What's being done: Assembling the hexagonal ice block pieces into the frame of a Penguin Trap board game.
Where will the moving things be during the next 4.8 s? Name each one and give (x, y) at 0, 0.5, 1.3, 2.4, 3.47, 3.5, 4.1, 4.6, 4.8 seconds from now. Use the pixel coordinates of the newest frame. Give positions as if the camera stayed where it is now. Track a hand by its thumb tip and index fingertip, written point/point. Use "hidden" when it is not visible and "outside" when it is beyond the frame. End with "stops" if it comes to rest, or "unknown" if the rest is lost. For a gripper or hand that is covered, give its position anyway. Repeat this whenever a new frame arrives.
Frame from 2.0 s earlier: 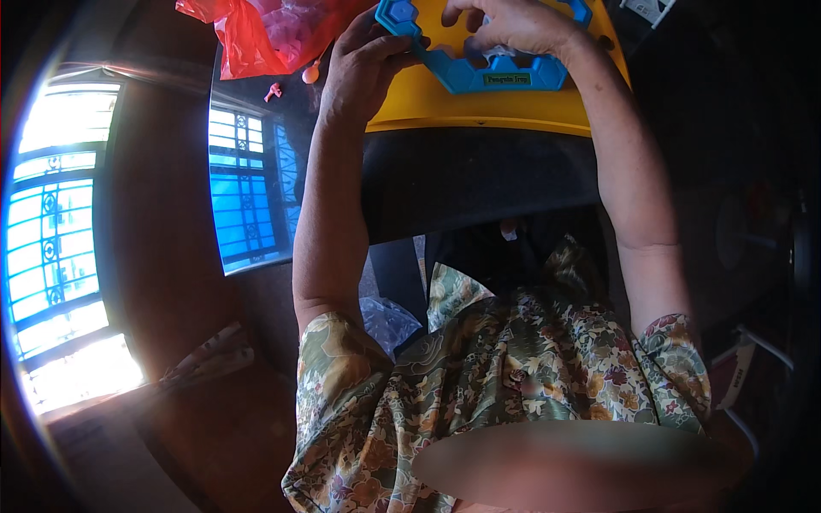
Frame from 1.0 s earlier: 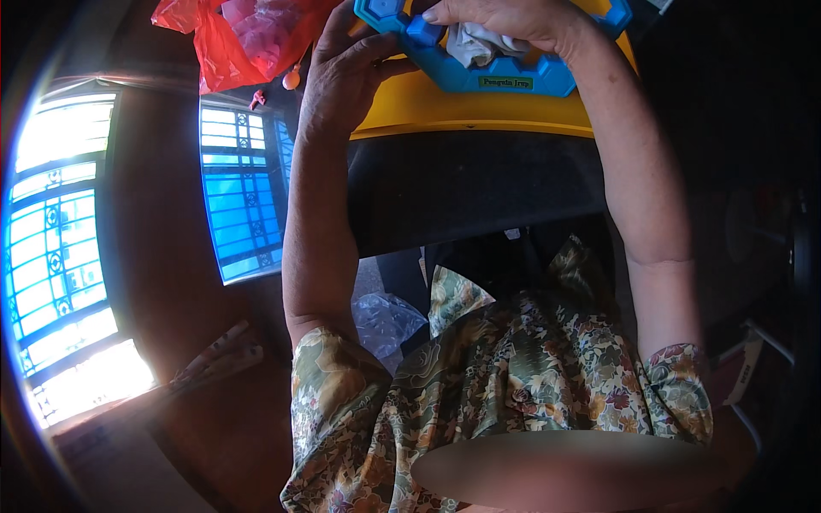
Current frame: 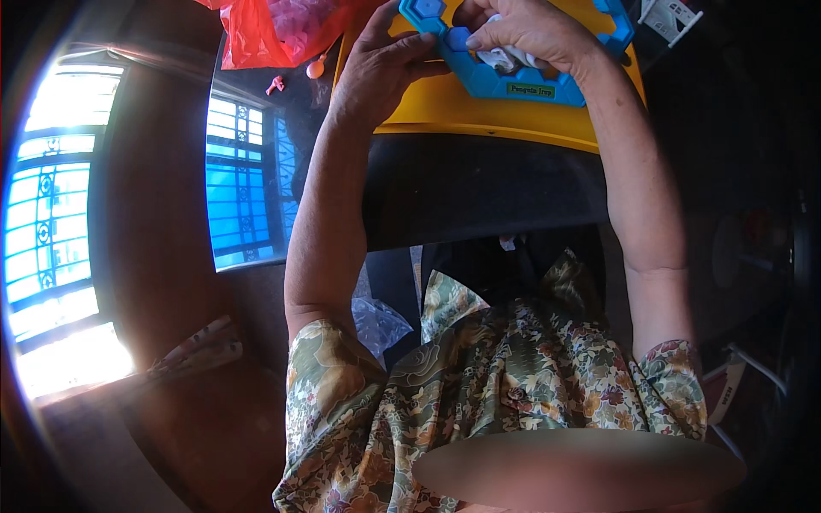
blue hexagonal Penguin Trap frame: (516, 36) (513, 39) (495, 36) (490, 41) (500, 35) (500, 35) (500, 34) (504, 37) (504, 39)
crumpled white cloth: (511, 58) (501, 53) (483, 53) (480, 57) (466, 53) stops
blue hexagonal ice block: (458, 38) (451, 34) (436, 26) (430, 20) (417, 24) (417, 24) (419, 16) stops
left hand: (426, 28)/outside (419, 20)/outside (394, 12)/outside (402, 15)/(416, 0) (409, 39)/outside (409, 38)/outside (409, 25)/outside (402, 13)/outside (397, 12)/outside
right hand: (464, 49)/(451, 36) (457, 47)/(444, 32) (439, 39)/(431, 24) (438, 33)/(440, 8) (422, 33)/(412, 18) (424, 32)/(413, 18) (424, 23)/(411, 8) stops

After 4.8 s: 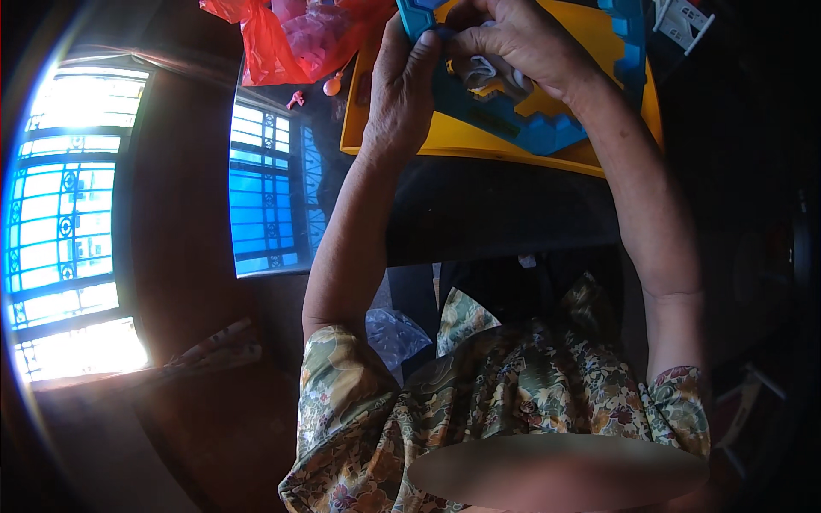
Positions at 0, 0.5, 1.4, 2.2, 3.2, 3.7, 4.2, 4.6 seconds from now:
blue hexagonal Penguin Trap frame: (523, 62) (521, 54) (520, 64) (487, 56) (526, 76) (518, 77) stops
crumpled white cloth: (490, 76) (506, 59) (516, 53) (528, 98) (537, 80) (528, 100) (523, 101) (520, 102)
blue hexagonal ice block: (444, 35) (459, 49) (475, 13) (492, 78) (485, 62) (481, 51) (472, 49) (475, 48)
left hand: (417, 35)/(430, 21) (411, 27)/(437, 13) (398, 30)/(425, 11) (371, 27)/(407, 14) (399, 26)/(430, 10) (386, 33)/(415, 8) (376, 44)/(401, 9) (382, 41)/(408, 8)
right hand: (444, 43)/(433, 30) (460, 25)/(448, 9) (474, 3)/(461, 3) (488, 59)/(485, 44) (490, 31)/(484, 14) (481, 54)/(471, 44) (487, 42)/(464, 38) (481, 42)/(452, 31)

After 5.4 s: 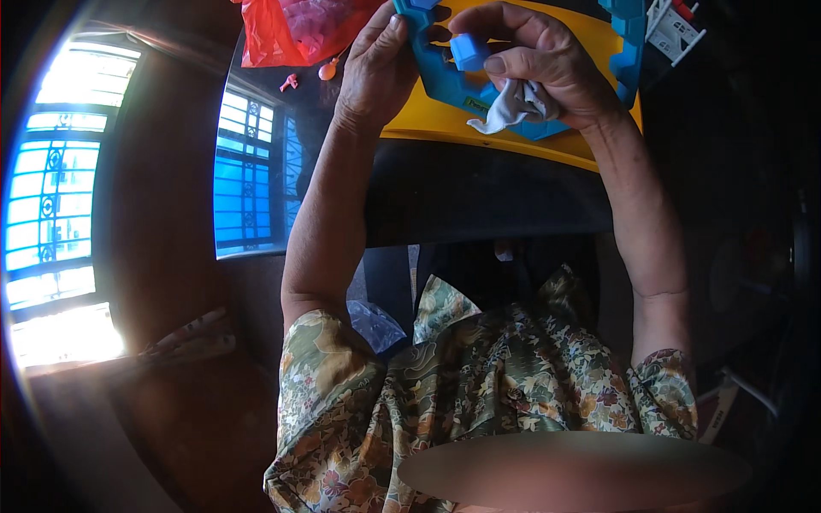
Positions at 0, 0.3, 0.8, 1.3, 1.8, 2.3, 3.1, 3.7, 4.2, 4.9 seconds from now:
crumpled white cloth: (518, 104) (515, 100) (496, 93) (527, 70) (499, 88) (491, 87) (502, 85) (502, 92) (503, 89) (484, 89)
blue hexagonal ice block: (470, 51) (470, 44) (462, 46) (499, 19) (463, 36) (475, 39) (472, 41) (469, 38) (470, 36) (457, 46)
left hand: (395, 17)/outside (401, 14)/outside (403, 15)/outside (390, 9)/(425, 4) (441, 39)/(437, 12) (458, 44)/(439, 1) (439, 48)/(441, 21) (435, 29)/(443, 19) (407, 17)/(441, 14) (382, 22)/(425, 11)
right hand: (491, 67)/(456, 25) (495, 58)/(459, 10) (467, 46)/(457, 29) (512, 4)/outside (477, 36)/(471, 30) (475, 47)/(466, 30) (490, 36)/(476, 30) (475, 50)/(468, 33) (477, 47)/(475, 31) (466, 53)/(462, 28)

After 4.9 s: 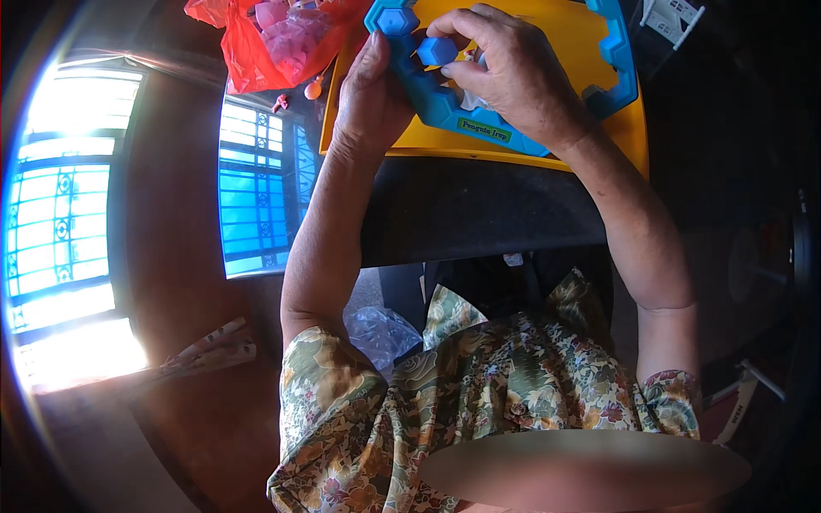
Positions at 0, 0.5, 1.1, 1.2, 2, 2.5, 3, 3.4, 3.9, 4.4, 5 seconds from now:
blue hexagonal Penguin Trap frame: (503, 59) (506, 63) (506, 64) (508, 63) (507, 64) (510, 65) (512, 67) stops
crumpled white cloth: (471, 95) (470, 105) (487, 96) (486, 96) (488, 102) (489, 104) (499, 103) (506, 100) (509, 96) (510, 97) (501, 99)
blue hexagonal ice block: (437, 51) (435, 60) (438, 60) (438, 60) (437, 61) (445, 60) (446, 61) (447, 60) (452, 60) (451, 63) (445, 65)
left hand: (359, 34)/(405, 17) (377, 30)/(414, 13) (392, 23)/(429, 10) (391, 26)/(428, 13) (396, 28)/(428, 16) (400, 24)/(431, 8) (399, 26)/(434, 11) (399, 21)/(429, 6) (396, 25)/(422, 11) (406, 19)/(437, 5) (402, 30)/(430, 10)
right hand: (448, 58)/(441, 32) (436, 72)/(429, 40) (450, 62)/(444, 49) (449, 61)/(443, 48) (456, 66)/(439, 41) (461, 63)/(438, 31) (459, 68)/(437, 43) (459, 66)/(440, 46) (462, 56)/(441, 37) (455, 60)/(438, 45) (454, 63)/(434, 50)

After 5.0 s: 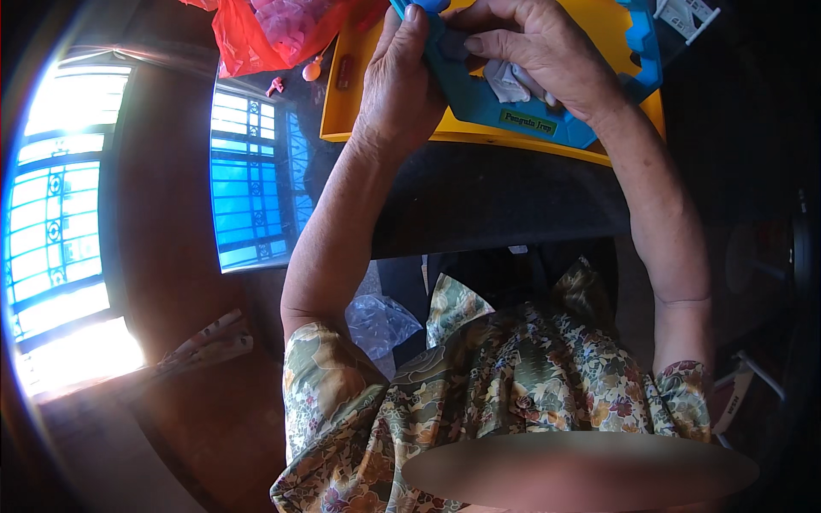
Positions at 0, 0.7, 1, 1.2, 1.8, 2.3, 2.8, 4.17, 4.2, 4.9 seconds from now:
blue hexagonal Penguin Trap frame: (526, 54) (532, 54) (532, 56) (531, 58) (527, 61) (532, 60) (534, 56) (543, 56) (543, 57) (559, 19)
crumpled white cloth: (513, 82) (512, 81) (512, 82) (507, 83) (511, 89) (520, 89) (529, 81) (522, 77) (522, 77) (573, 48)
blue hexagonal ice block: (454, 45) (459, 45) (459, 44) (457, 47) (462, 49) (460, 48) (469, 43) (473, 37) (474, 37) outside
left hand: (409, 7)/outside (422, 5)/outside (420, 6)/outside (413, 13)/(447, 3) (401, 2)/(470, 1) (428, 17)/outside (426, 15)/outside (392, 36)/(415, 6) (395, 35)/(414, 5) (457, 22)/outside
right hand: (463, 43)/(441, 29) (464, 43)/(448, 33) (467, 43)/(452, 32) (466, 44)/(452, 31) (470, 59)/(449, 36) (471, 52)/(445, 35) (476, 41)/(455, 25) (477, 22)/(460, 9) (477, 23)/(460, 9) outside

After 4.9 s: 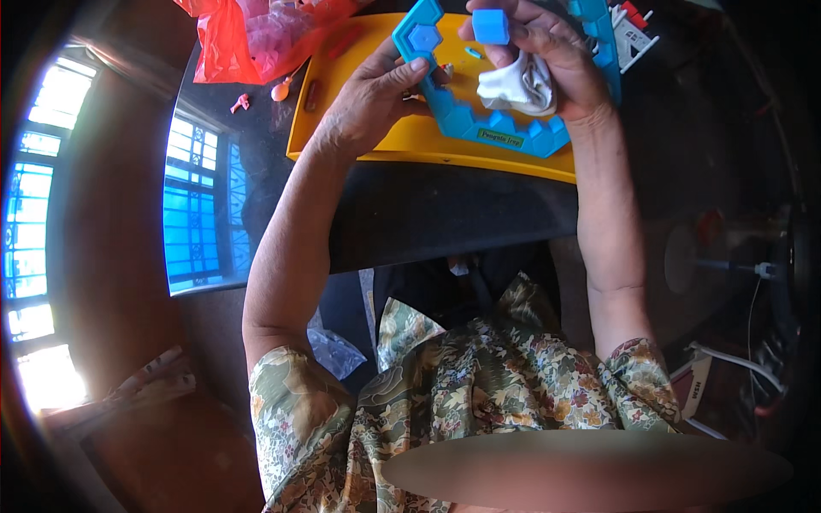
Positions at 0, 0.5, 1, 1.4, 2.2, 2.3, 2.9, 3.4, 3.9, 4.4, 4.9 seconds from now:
blue hexagonal Penguin Trap frame: (508, 62) (507, 66) (504, 65) (494, 73) (495, 106) (499, 106) (501, 108) (497, 126) stops
crumpled white cloth: (517, 86) (516, 85) (507, 111) (508, 139) (510, 168) (510, 168) (512, 164) (513, 161) (495, 112) stops
blue hexagonal ice block: (490, 27) (487, 42) (491, 80) (491, 80) (491, 80) (491, 80) (491, 80) (491, 80) hidden hidden hidden
blue hexagonal ice block: hidden hidden hidden hidden hidden hidden hidden (299, 21) (449, 54) (456, 63) (459, 65)
left hand: (417, 61)/(435, 40) (408, 65)/(430, 43) (408, 68)/(421, 51) (414, 79)/(414, 87) (301, 65)/(281, 70) (305, 53)/(286, 57) (282, 21)/(289, 12) (295, 35)/(287, 16) (439, 66)/(444, 34) (448, 81)/(439, 50) (443, 75)/(444, 55)
right hand: (509, 22)/(472, 8) (487, 37)/(491, 29) (447, 76)/(445, 50) (445, 144)/(434, 113) (451, 167)/(445, 142) (457, 169)/(450, 144) (468, 179)/(461, 154) (456, 151)/(451, 131) (474, 69)/(460, 32) (471, 70)/(461, 53) (474, 79)/(464, 50)

